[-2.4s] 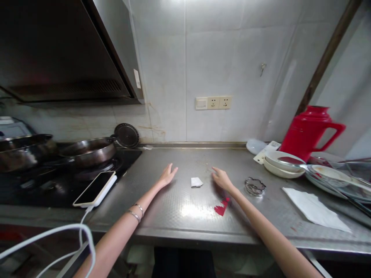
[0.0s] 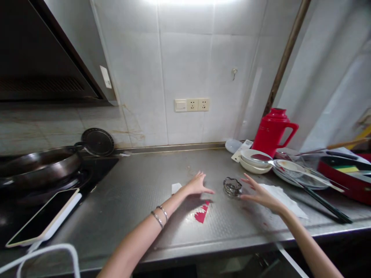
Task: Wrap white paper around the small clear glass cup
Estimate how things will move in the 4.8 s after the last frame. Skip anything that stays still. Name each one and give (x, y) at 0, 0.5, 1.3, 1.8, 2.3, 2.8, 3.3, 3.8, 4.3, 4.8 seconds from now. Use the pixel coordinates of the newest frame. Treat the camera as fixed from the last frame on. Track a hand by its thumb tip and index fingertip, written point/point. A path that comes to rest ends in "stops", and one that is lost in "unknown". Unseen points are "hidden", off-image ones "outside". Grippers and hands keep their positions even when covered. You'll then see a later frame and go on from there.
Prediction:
small clear glass cup: (232, 187) (232, 186) (187, 175) (133, 181) (122, 189) stops
left hand: (214, 196)/(208, 175) (236, 200)/(229, 184) (188, 188)/(186, 169) (130, 193)/(130, 175) (117, 200)/(119, 182) (117, 202)/(118, 183) unknown
right hand: (242, 194)/(243, 172) (238, 192)/(239, 173) (191, 182)/(196, 162) (135, 189)/(142, 167) (120, 196)/(129, 173) (118, 199)/(128, 174) (131, 192)/(136, 172) (195, 173)/(194, 165) (201, 177)/(200, 173) (201, 176)/(200, 173)

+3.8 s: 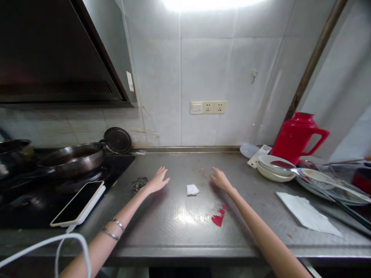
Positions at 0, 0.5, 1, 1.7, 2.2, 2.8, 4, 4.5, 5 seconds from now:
small folded white paper: (192, 190) (192, 190) (192, 190) (193, 189) (193, 188) (195, 182) (190, 184) (158, 199) (139, 193)
left hand: (169, 178)/(167, 170) (177, 179)/(176, 173) (176, 178)/(175, 174) (191, 195)/(194, 187) (189, 191)/(192, 194) (190, 178)/(189, 180) (193, 189)/(190, 194) (156, 203)/(152, 210) (134, 197)/(132, 195)
right hand: (211, 175)/(209, 167) (217, 179)/(216, 176) (217, 179)/(215, 176) (217, 179)/(216, 176) (217, 179)/(216, 177) (208, 173)/(205, 169) (201, 181)/(196, 180) (163, 196)/(158, 192) (150, 188)/(147, 188)

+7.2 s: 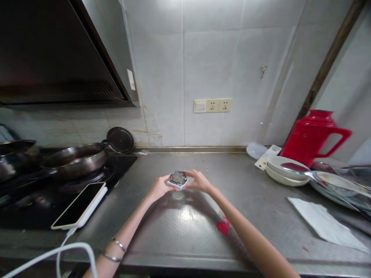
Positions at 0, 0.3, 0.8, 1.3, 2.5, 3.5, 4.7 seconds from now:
small clear glass cup: (178, 179) (200, 183) (201, 189) (201, 189) (201, 189) (204, 193) (200, 189)
small folded white paper: (178, 186) (200, 190) (202, 195) (202, 196) (202, 196) (203, 183) (200, 186)
left hand: (178, 190)/(177, 178) (199, 193)/(198, 179) (200, 198)/(200, 182) (201, 199)/(200, 184) (200, 203)/(196, 181) (201, 187)/(202, 189) (206, 199)/(200, 179)
right hand: (183, 189)/(181, 173) (204, 193)/(202, 176) (206, 198)/(204, 181) (206, 199)/(204, 182) (211, 193)/(211, 188) (209, 183)/(210, 185) (203, 187)/(201, 189)

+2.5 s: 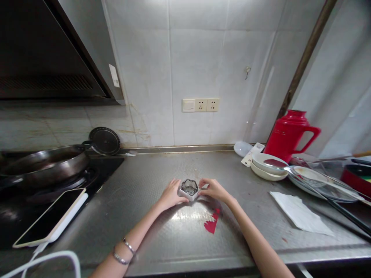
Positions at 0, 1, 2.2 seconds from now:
small folded white paper: (190, 197) (190, 184) (188, 186)
left hand: (188, 203)/(184, 181) (188, 188)/(189, 190) (194, 200)/(188, 179)
right hand: (199, 193)/(199, 188) (196, 183)/(197, 185) (191, 187)/(189, 189)

